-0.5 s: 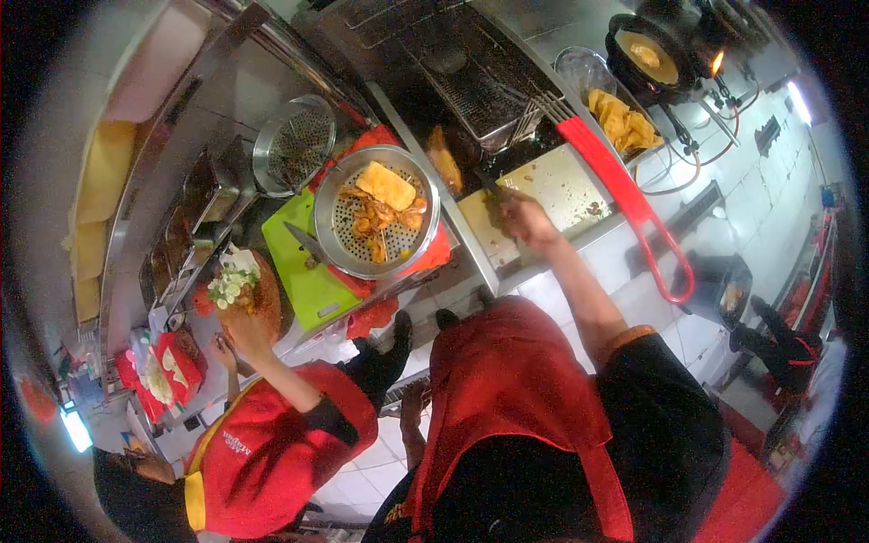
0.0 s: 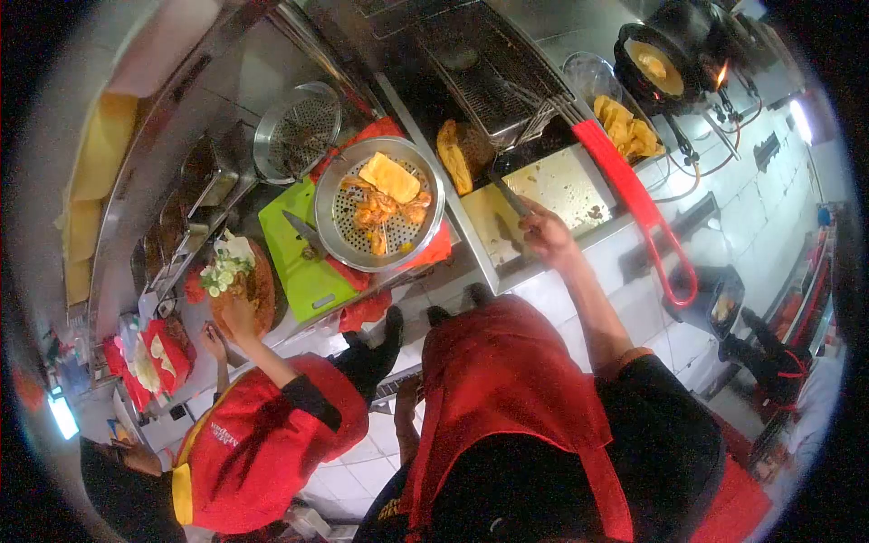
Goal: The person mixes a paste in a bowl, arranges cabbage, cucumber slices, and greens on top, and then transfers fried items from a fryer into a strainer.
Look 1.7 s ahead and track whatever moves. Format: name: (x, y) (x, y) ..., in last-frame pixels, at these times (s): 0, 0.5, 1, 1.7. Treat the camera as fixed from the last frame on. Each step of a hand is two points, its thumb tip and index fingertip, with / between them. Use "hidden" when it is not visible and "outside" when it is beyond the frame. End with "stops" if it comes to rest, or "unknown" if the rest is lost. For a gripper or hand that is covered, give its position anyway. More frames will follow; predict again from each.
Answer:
long-handled metal skimmer: (497, 182) (489, 160) (474, 129) (472, 130)
elongated golden fried piece: (454, 156) (452, 162) (461, 165) (482, 174)
left hand: (345, 340)/(354, 339) (395, 361)/(400, 359) (382, 236)/(376, 226) (388, 235)/(383, 233)
right hand: (526, 218)/(518, 195) (519, 230)/(515, 194) (531, 229)/(532, 182) (503, 58)/(470, 64)

